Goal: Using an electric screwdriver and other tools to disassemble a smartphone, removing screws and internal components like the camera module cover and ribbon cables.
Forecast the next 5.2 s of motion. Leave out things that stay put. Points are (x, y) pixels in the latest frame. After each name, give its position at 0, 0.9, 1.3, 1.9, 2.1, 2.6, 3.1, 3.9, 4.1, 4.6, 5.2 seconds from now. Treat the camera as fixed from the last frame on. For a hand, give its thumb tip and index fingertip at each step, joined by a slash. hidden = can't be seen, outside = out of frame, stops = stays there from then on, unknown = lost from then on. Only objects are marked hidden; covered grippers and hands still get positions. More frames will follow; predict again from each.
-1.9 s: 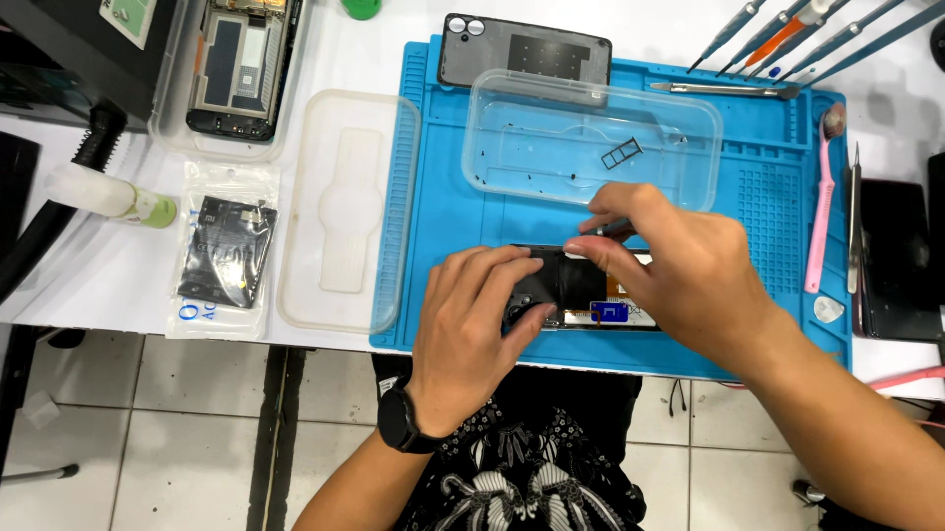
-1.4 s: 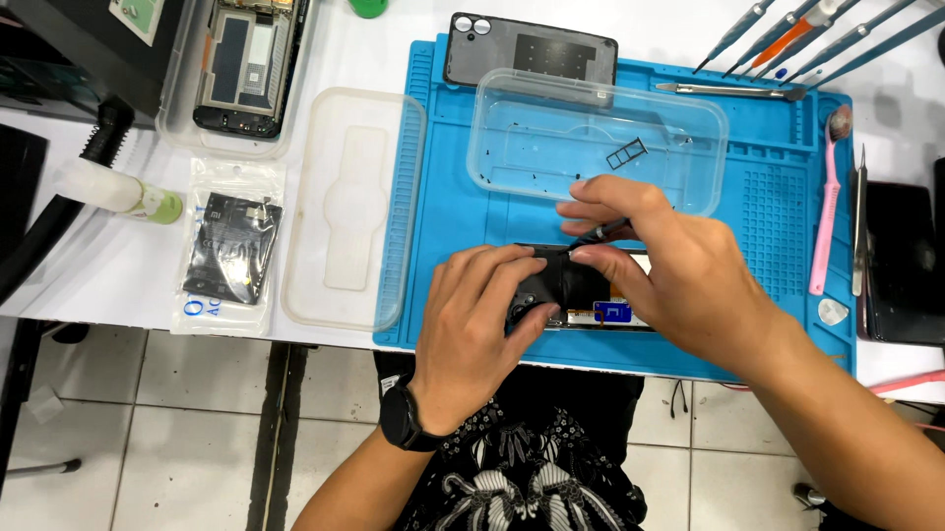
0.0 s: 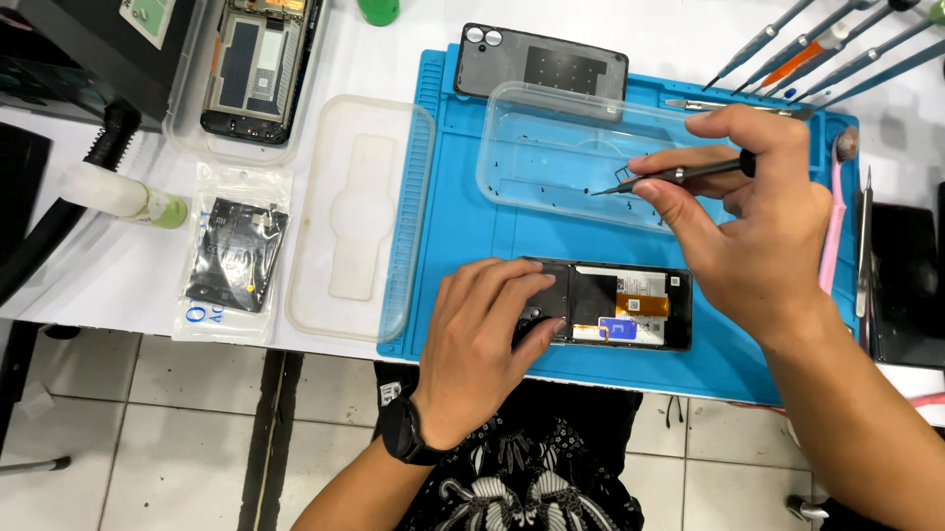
dark gray precision screwdriver: (676, 176) (692, 183) (724, 205) (637, 181) (622, 181) (679, 217) (639, 268) (636, 285) (626, 285) (590, 250) (554, 247)
left hand: (559, 315)/(547, 280) (548, 298)/(532, 257) (546, 298)/(534, 264) (551, 298)/(539, 269) (548, 297)/(538, 269) (539, 295)/(527, 259) (541, 299)/(534, 292) (543, 302)/(525, 307) (540, 301)/(524, 307) (527, 293)/(509, 241) (525, 296)/(505, 241)
right hand: (642, 179)/(702, 131) (663, 188)/(731, 143) (702, 199)/(776, 170) (616, 193)/(660, 150) (604, 191)/(637, 149) (661, 210)/(722, 182) (622, 272)/(674, 239) (622, 296)/(665, 257) (616, 307)/(648, 244) (573, 265)/(598, 216) (565, 265)/(533, 204)

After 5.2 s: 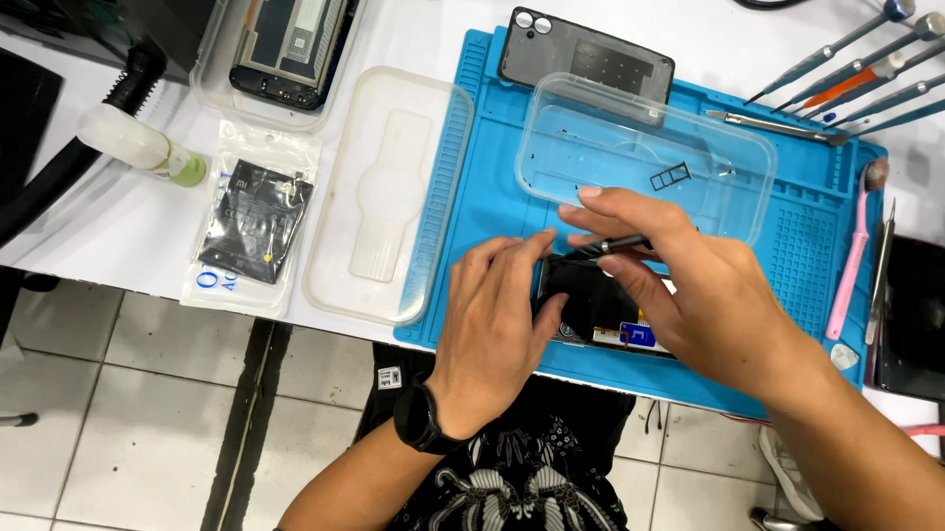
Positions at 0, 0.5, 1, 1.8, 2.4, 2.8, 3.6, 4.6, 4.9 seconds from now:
dark gray precision screwdriver: (604, 246) (600, 244) (600, 248) (610, 240) (600, 240) (601, 235) (602, 245) (630, 159) (588, 142)
right hand: (609, 266)/(590, 200) (573, 267)/(596, 214) (591, 263)/(572, 207) (577, 256)/(598, 216) (582, 259)/(586, 207) (591, 244)/(602, 204) (574, 263)/(597, 218) (601, 168)/(653, 130) (569, 153)/(599, 119)

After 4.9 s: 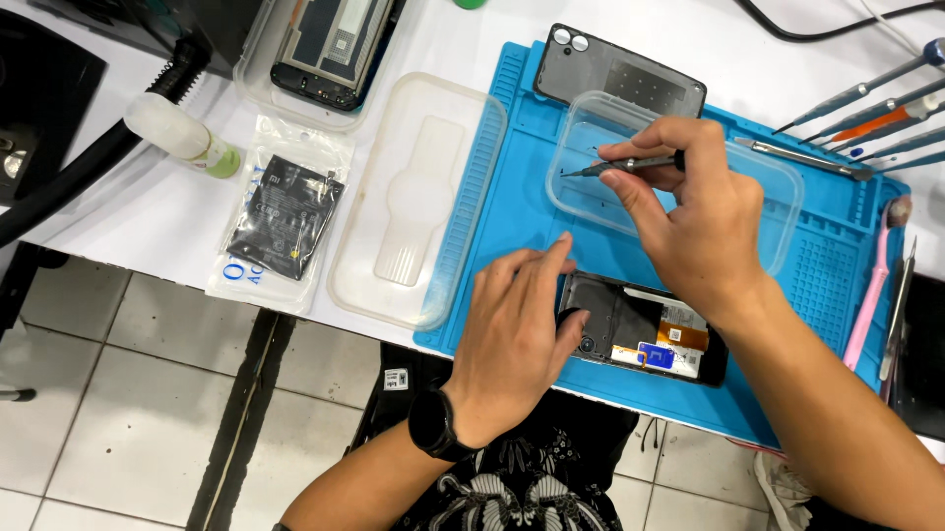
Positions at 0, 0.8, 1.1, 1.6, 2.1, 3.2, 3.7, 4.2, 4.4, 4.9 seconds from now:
dark gray precision screwdriver: (626, 164) (699, 271) (691, 278) (685, 297) (693, 313) (696, 321) (682, 325) (663, 290) (654, 286) (630, 290)
left hand: (583, 311)/(569, 243) (589, 311)/(579, 282) (583, 310)/(580, 306) (597, 320)/(575, 324) (600, 325)/(578, 331) (591, 315)/(573, 324) (610, 330)/(579, 318) (585, 361)/(576, 269) stops
right hand: (605, 173)/(640, 142) (681, 263)/(748, 243) (665, 277)/(725, 249) (658, 299)/(715, 264) (671, 317)/(725, 281) (659, 332)/(723, 293) (654, 341)/(716, 294) (629, 302)/(663, 254) (620, 299)/(652, 251) (638, 316)/(611, 253)

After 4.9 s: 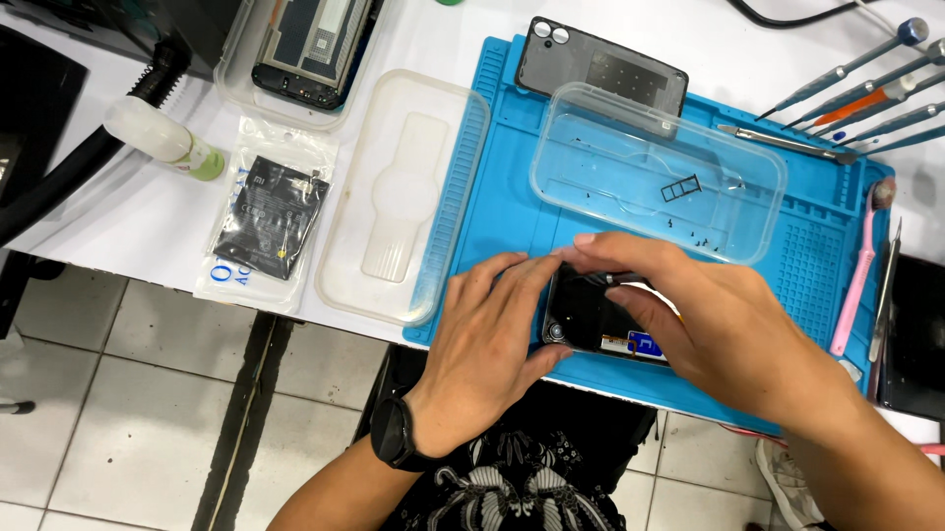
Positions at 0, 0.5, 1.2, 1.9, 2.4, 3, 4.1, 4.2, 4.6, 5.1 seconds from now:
dark gray precision screwdriver: (614, 277) (621, 274) (617, 277) (624, 274) (619, 274) (621, 274) (756, 189) (726, 155) (653, 117) (717, 219)
left hand: (573, 348)/(558, 259) (576, 349)/(561, 259) (577, 351)/(563, 256) (576, 349)/(565, 256) (574, 350)/(563, 263) (580, 351)/(564, 257) (576, 349)/(564, 257) (577, 347)/(564, 257) (578, 347)/(561, 257) (563, 308)/(548, 259)
right hand: (623, 304)/(593, 241) (588, 297)/(612, 250) (583, 297)/(620, 262) (591, 295)/(620, 260) (608, 293)/(589, 238) (594, 296)/(614, 247) (717, 183)/(809, 159) (689, 155)/(760, 127) (631, 124)/(667, 98) (693, 220)/(758, 205)

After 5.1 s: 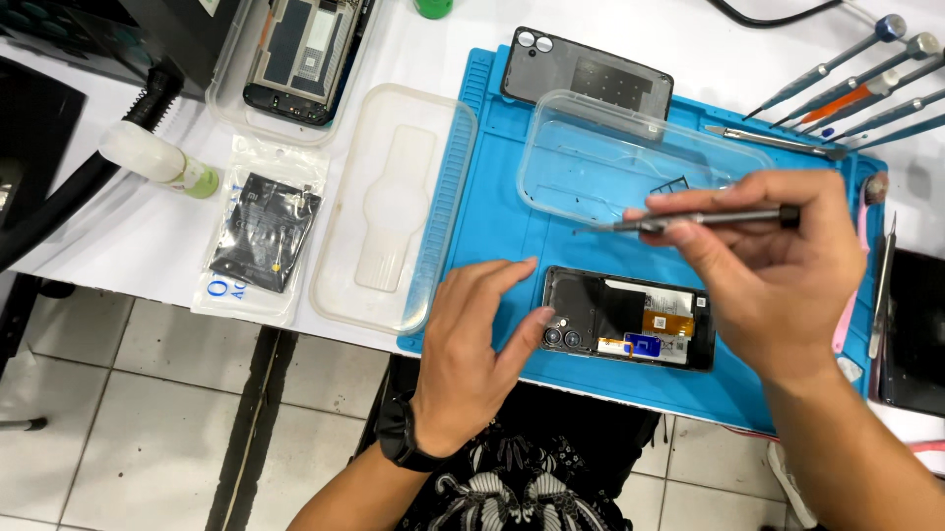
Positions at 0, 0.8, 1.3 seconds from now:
dark gray precision screwdriver: (694, 220) (659, 296) (656, 300)
left hand: (547, 312)/(531, 264) (555, 315)/(545, 312) (558, 317)/(549, 315)
right hand: (671, 221)/(732, 204) (649, 311)/(691, 287) (638, 313)/(681, 279)

